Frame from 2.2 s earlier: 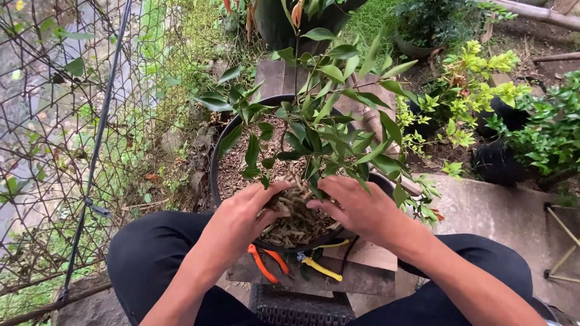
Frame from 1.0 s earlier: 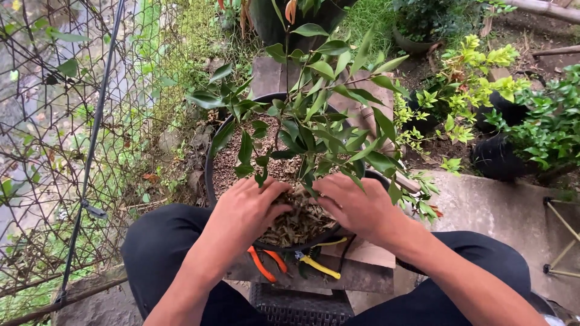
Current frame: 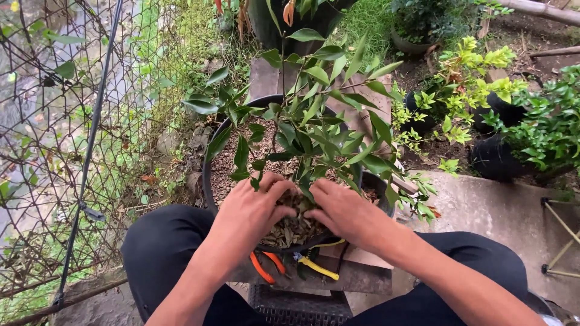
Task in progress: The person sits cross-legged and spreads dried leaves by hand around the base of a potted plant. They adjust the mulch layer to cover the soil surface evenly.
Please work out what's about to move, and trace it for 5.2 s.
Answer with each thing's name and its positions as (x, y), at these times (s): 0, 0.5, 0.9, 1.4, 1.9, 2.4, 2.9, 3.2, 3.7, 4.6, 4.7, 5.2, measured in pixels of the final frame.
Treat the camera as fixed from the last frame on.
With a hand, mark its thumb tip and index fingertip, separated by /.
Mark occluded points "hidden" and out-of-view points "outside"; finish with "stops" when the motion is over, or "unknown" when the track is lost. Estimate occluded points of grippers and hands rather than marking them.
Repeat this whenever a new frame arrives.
pile of dried leaves: (297, 217) (300, 216) (303, 212) (299, 214) (278, 216) (271, 216) (286, 219) (288, 214) (293, 215) (289, 215) (293, 216) (297, 218)
left hand: (294, 213)/(290, 189) (284, 211)/(283, 196) (287, 204)/(284, 191) (286, 230)/(285, 191) (274, 231)/(252, 172) (264, 223)/(250, 180) (265, 227)/(269, 190) (267, 225)/(272, 186) (276, 232)/(283, 186) (274, 223)/(277, 189) (275, 221)/(282, 187) (282, 209)/(280, 187)
right hand: (310, 212)/(310, 198) (316, 197)/(315, 186) (349, 182)/(355, 176) (316, 228)/(320, 175) (288, 243)/(273, 200) (289, 234)/(279, 197) (308, 222)/(291, 184) (312, 216)/(313, 177) (315, 224)/(301, 185) (306, 212)/(311, 185) (311, 211)/(309, 189) (335, 207)/(317, 182)

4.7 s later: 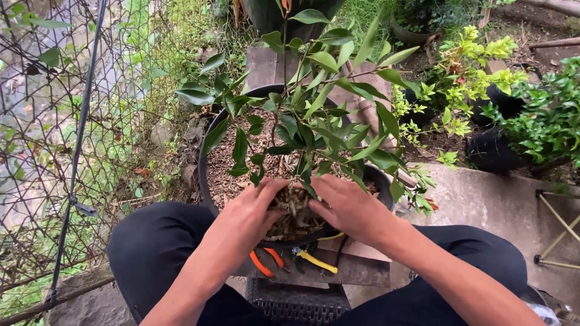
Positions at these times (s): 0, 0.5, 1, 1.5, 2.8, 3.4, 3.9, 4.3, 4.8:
pile of dried leaves: (295, 210) (299, 212) (300, 212) (311, 209) (319, 194) (321, 196) (319, 199) (320, 198) (303, 211)
left hand: (277, 215)/(284, 180) (284, 203)/(283, 180) (289, 205)/(291, 179) (301, 220)/(297, 185) (305, 217)/(301, 189) (300, 219)/(305, 190) (307, 221)/(300, 188) (306, 217)/(300, 192) (291, 207)/(281, 182)
right hand: (313, 205)/(311, 182) (337, 201)/(321, 175) (309, 199)/(318, 187) (326, 191)/(320, 182) (362, 179)/(356, 173) (374, 193)/(369, 189) (325, 167)/(331, 161) (339, 150)/(319, 127) (318, 185)/(313, 182)

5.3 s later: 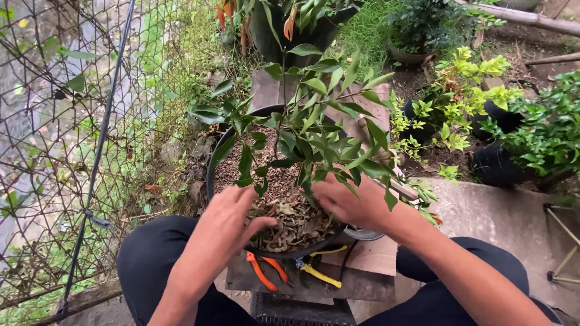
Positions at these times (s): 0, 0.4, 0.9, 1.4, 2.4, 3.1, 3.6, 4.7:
pile of dried leaves: (292, 224) (292, 221) (290, 221) (294, 217) (297, 218) (297, 221) (310, 217) (293, 219)
left hand: (275, 224)/(255, 199) (278, 242)/(269, 199) (279, 224)/(275, 192) (284, 232)/(286, 187) (275, 220)/(288, 185) (286, 209)/(285, 191) (302, 230)/(299, 192) (280, 241)/(265, 198)
right hand: (326, 192)/(329, 198) (314, 233)/(316, 192) (318, 216)/(313, 197) (309, 225)/(297, 185) (316, 211)/(318, 195) (314, 214)/(316, 195) (353, 198)/(344, 179) (322, 230)/(314, 191)

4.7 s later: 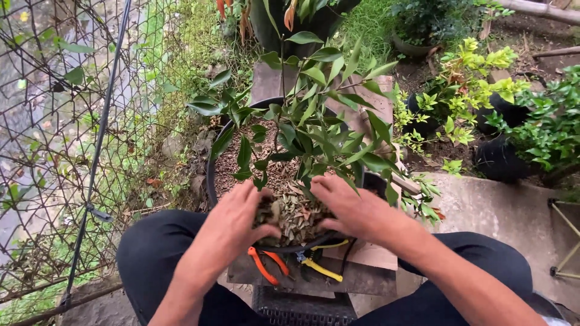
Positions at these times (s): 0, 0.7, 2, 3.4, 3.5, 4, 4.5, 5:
pile of dried leaves: (294, 215) (293, 207) (297, 215) (319, 208) (322, 208) (299, 215) (298, 214) (294, 207)
left hand: (280, 237)/(265, 193) (277, 227)/(271, 182) (287, 216)/(290, 184) (315, 239)/(309, 201) (317, 240)/(313, 208) (298, 233)/(279, 188) (279, 214)/(280, 186) (279, 229)/(278, 186)
right hand: (323, 225)/(315, 186) (315, 227)/(317, 180) (310, 206)/(317, 190) (374, 174)/(376, 166) (360, 183)/(363, 180) (320, 227)/(318, 181) (319, 206)/(316, 181) (323, 217)/(315, 187)

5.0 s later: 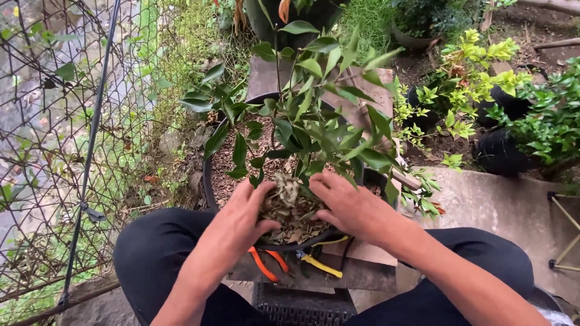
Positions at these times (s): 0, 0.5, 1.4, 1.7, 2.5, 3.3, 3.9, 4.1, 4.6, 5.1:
pile of dried leaves: (291, 205) (293, 212) (295, 209) (294, 210) (300, 210) (293, 207) (299, 215) (302, 214) stops
left hand: (276, 227)/(274, 184) (292, 242)/(281, 177) (281, 226)/(283, 188) (278, 215)/(280, 186) (282, 213)/(284, 182) (285, 222)/(273, 179) (274, 210)/(282, 187) (275, 211)/(284, 187) (266, 205)/(284, 179) (278, 208)/(287, 196)
right hand: (320, 214)/(312, 184) (303, 230)/(307, 184) (314, 207)/(311, 184) (315, 203)/(312, 186) (326, 192)/(314, 180) (314, 207)/(313, 174) (322, 194)/(312, 181) (326, 193)/(310, 176) (328, 185)/(317, 170) (329, 183)/(343, 189)

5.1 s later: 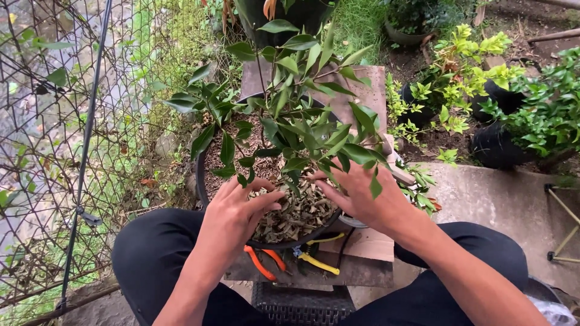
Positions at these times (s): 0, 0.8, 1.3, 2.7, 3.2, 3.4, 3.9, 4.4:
pile of dried leaves: (298, 212) (307, 205) (289, 214) (282, 208) (286, 212) (287, 209) (287, 210) (279, 206)
left hand: (272, 208)/(280, 195) (287, 224)/(278, 178) (276, 216)/(269, 182) (254, 210)/(252, 191) (274, 224)/(276, 178) (268, 217)/(277, 179) (270, 201)/(269, 180) (268, 236)/(253, 180)
right hand: (323, 181)/(337, 186) (376, 191)/(389, 183) (311, 200)/(298, 185) (308, 213)/(315, 169) (306, 216)/(299, 188) (306, 206)/(303, 177) (321, 194)/(306, 174) (301, 214)/(303, 167)

